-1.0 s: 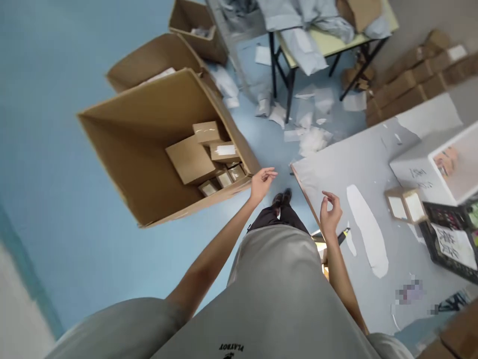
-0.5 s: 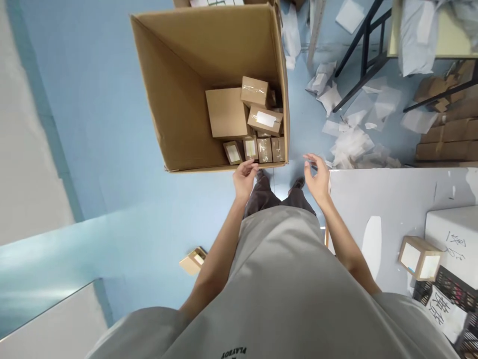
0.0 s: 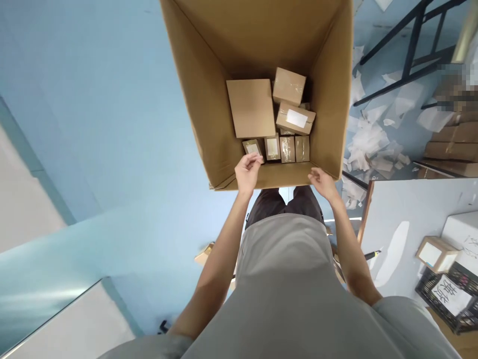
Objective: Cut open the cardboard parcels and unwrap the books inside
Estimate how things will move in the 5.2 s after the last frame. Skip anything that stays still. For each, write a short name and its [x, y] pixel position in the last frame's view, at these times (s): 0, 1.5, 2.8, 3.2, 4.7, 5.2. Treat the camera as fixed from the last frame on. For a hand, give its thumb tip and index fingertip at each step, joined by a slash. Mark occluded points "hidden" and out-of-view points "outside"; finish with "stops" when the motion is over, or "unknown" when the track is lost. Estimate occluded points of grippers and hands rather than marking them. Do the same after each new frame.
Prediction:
large cardboard parcel with white label: [251, 108] [240, 121] [419, 225] [416, 222] stops
taped cardboard parcel with white label: [289, 86] [289, 86] [289, 86] [289, 86] [280, 85] [282, 62]
left hand: [261, 159]/[257, 154] [209, 113]/[194, 103] [393, 251]/[398, 254] [382, 220]/[390, 221] [274, 100]/[270, 92] [258, 90]/[254, 87]
right hand: [307, 176]/[308, 170] [281, 114]/[281, 108] [389, 244]/[381, 228] unknown

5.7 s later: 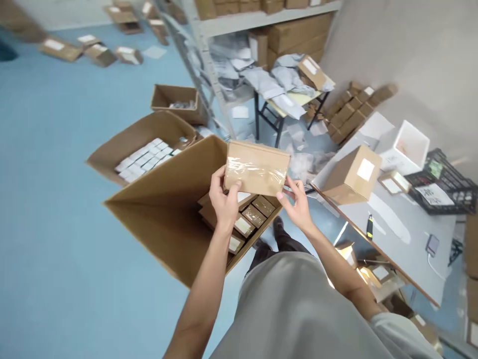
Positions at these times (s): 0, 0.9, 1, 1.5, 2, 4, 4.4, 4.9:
taped cardboard parcel with white label: [257, 169] [398, 192] [388, 191] [370, 196] [364, 204] stops
taped cardboard parcel with white label: [240, 196] [240, 196] [240, 196] [240, 196] [240, 196] [234, 196] [333, 190] [428, 221]
left hand: [237, 183]/[230, 168] [400, 209]/[411, 204] [391, 208]/[400, 203] [361, 209]/[367, 204] [274, 210]/[274, 201] [226, 202]/[211, 196] [358, 208]/[349, 184] [448, 229]/[452, 218]
right hand: [276, 195]/[280, 175] [394, 215]/[379, 208] [386, 213]/[372, 209] [357, 207]/[351, 212] [300, 198]/[298, 199] unknown

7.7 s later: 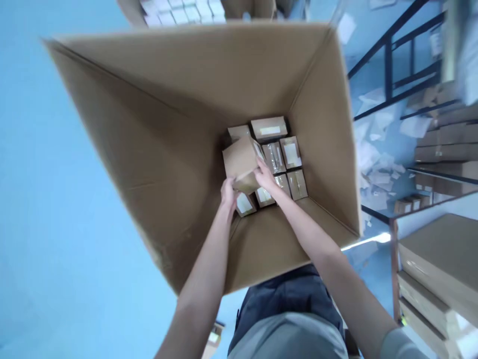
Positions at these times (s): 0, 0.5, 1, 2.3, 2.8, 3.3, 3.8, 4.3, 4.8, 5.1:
large cardboard parcel with white label: [444, 257] [444, 257] [444, 257] hidden hidden [455, 208] [461, 211] [461, 211] [459, 209] [455, 209]
taped cardboard parcel with white label: [429, 307] [429, 307] hidden hidden hidden outside outside outside outside outside
taped cardboard parcel with white label: [424, 331] [424, 331] hidden hidden hidden [472, 298] [477, 302] stops
cardboard parcel with yellowish taped label: [245, 164] hidden outside hidden hidden outside outside stops
small cardboard parcel with two labels: outside outside outside outside outside outside [477, 275] outside [457, 333] [466, 337]

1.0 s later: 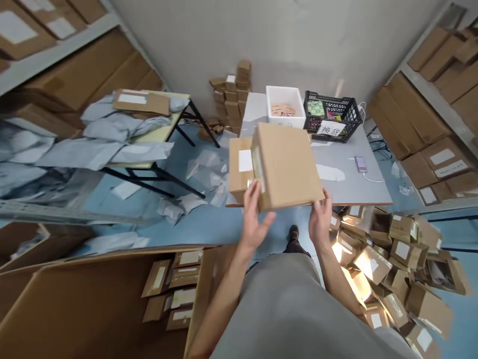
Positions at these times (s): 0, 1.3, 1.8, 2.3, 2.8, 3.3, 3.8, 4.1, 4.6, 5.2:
large cardboard parcel with white label: [240, 167] hidden hidden [241, 149] [241, 148] [242, 148] [242, 148] [243, 148] [243, 135] [244, 132]
taped cardboard parcel with white label: hidden hidden hidden [272, 154] [273, 153] [273, 153] [273, 153] [272, 154] [270, 143] [271, 141]
taped cardboard parcel with white label: hidden hidden hidden [293, 157] [293, 156] [293, 156] [293, 156] [293, 156] [289, 141] [290, 142]
cardboard parcel with yellowish taped label: [287, 166] hidden hidden [313, 153] [314, 153] [314, 153] [314, 153] [313, 153] [308, 139] [311, 143]
small cardboard parcel with two labels: [299, 139] [299, 139] [299, 139] [299, 139] [294, 139] [331, 131] [329, 161] [328, 159] [323, 146] [322, 143]

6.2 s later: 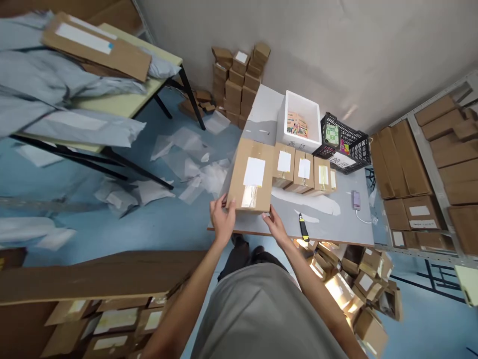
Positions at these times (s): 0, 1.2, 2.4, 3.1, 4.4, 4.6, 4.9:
large cardboard parcel with white label: [252, 177] [237, 224] [270, 208] [278, 212] [298, 212] [302, 212] [291, 211]
left hand: [231, 199]/[227, 194] [209, 259]/[211, 248] unknown
right hand: [260, 213]/[265, 200] [283, 213]/[279, 209] [302, 215]/[298, 216] [308, 236]/[305, 238] [335, 215]/[334, 213] [324, 219]/[326, 206] [322, 215]/[319, 201]

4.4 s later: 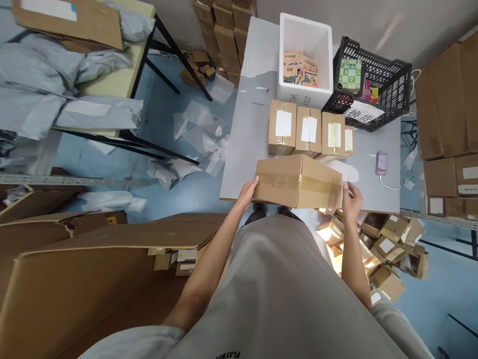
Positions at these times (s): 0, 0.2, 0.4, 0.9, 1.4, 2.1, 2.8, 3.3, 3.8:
large cardboard parcel with white label: [299, 182] [300, 182] [285, 181] [272, 179] [295, 181] [297, 180] [275, 186] [277, 179] [274, 186]
left hand: [259, 175]/[265, 182] [266, 179]/[271, 182] [257, 180]/[256, 180] [241, 177]/[239, 179] [256, 180]/[253, 180] [264, 184]/[255, 175] [235, 191]/[232, 184] [248, 197]/[244, 190] [246, 182]/[247, 188]
right hand: [342, 184]/[343, 181] [323, 190]/[330, 174] [319, 185]/[320, 169] [303, 181]/[298, 175] [338, 184]/[335, 181] [329, 186]/[339, 171] unknown

